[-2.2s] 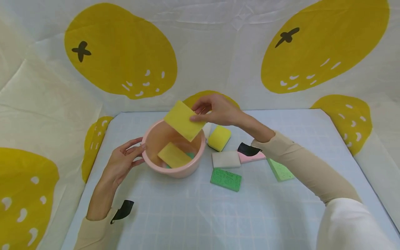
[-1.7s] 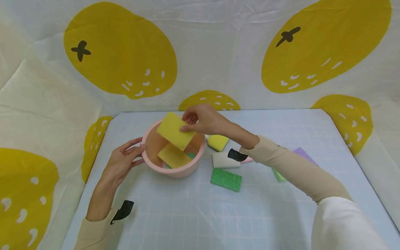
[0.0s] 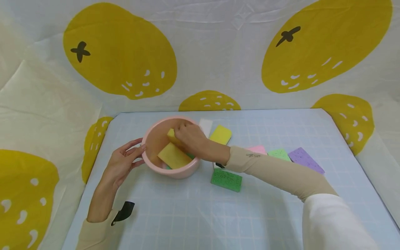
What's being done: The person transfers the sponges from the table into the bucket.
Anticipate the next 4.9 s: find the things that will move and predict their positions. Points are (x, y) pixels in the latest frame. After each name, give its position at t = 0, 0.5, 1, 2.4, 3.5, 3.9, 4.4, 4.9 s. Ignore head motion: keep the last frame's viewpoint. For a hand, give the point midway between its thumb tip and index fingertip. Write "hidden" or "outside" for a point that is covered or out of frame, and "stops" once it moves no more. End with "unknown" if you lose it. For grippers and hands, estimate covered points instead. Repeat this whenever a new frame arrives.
dark yellow sponge: (176, 139) (180, 140) (189, 143) stops
right hand: (177, 135) (179, 141) (178, 135) (209, 117) (227, 129) (227, 135) (228, 137) (228, 131)

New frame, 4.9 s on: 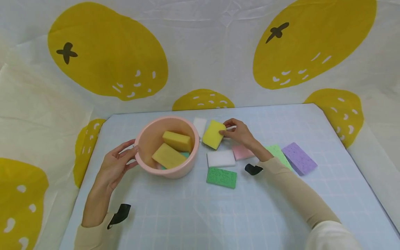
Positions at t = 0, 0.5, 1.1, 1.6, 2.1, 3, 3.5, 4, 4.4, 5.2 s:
bright yellow scouring sponge: (214, 134) (216, 130) (214, 122) (209, 115) (197, 115) (171, 131) (165, 141) (162, 153) (164, 156) (165, 156)
right hand: (222, 129) (224, 123) (223, 114) (219, 109) (207, 107) (178, 121) (170, 131) (162, 142) stops

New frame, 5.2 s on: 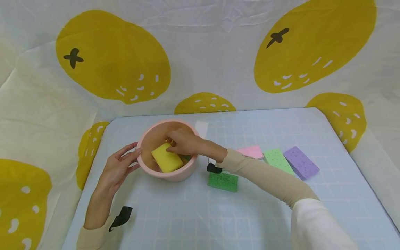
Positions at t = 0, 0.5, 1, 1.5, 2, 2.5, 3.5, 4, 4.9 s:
right hand: (163, 146) (168, 138) (178, 127) (188, 119) (197, 118) (203, 118) (207, 121) (204, 125) (206, 121)

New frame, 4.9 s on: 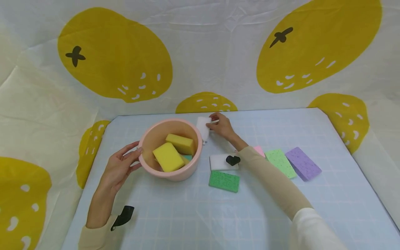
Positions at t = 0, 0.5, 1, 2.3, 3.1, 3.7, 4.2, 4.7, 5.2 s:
white sponge: (204, 128) (208, 127) (211, 125) (209, 118) (195, 118) (176, 133) (167, 145) (164, 154) (165, 156)
right hand: (207, 121) (213, 119) (217, 117) (215, 108) (201, 107) (179, 122) (168, 134) (162, 143) (165, 142)

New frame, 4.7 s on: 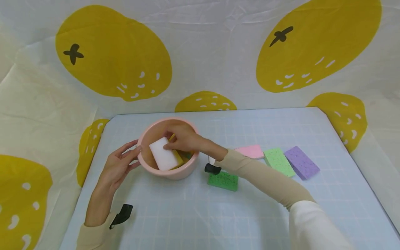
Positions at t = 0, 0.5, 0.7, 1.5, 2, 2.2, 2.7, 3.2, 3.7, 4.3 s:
right hand: (162, 143) (164, 141) (167, 138) (187, 137) (204, 138) (208, 140) (215, 144) (217, 150) (217, 158) (217, 157)

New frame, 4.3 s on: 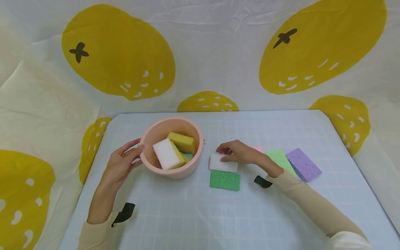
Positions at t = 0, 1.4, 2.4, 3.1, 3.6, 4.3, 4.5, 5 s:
white sponge: (223, 162) (221, 147) (190, 134) (181, 135) (183, 139) (183, 143) stops
right hand: (219, 158) (224, 140) (194, 126) (182, 128) (178, 132) (181, 132) (184, 130) (194, 132)

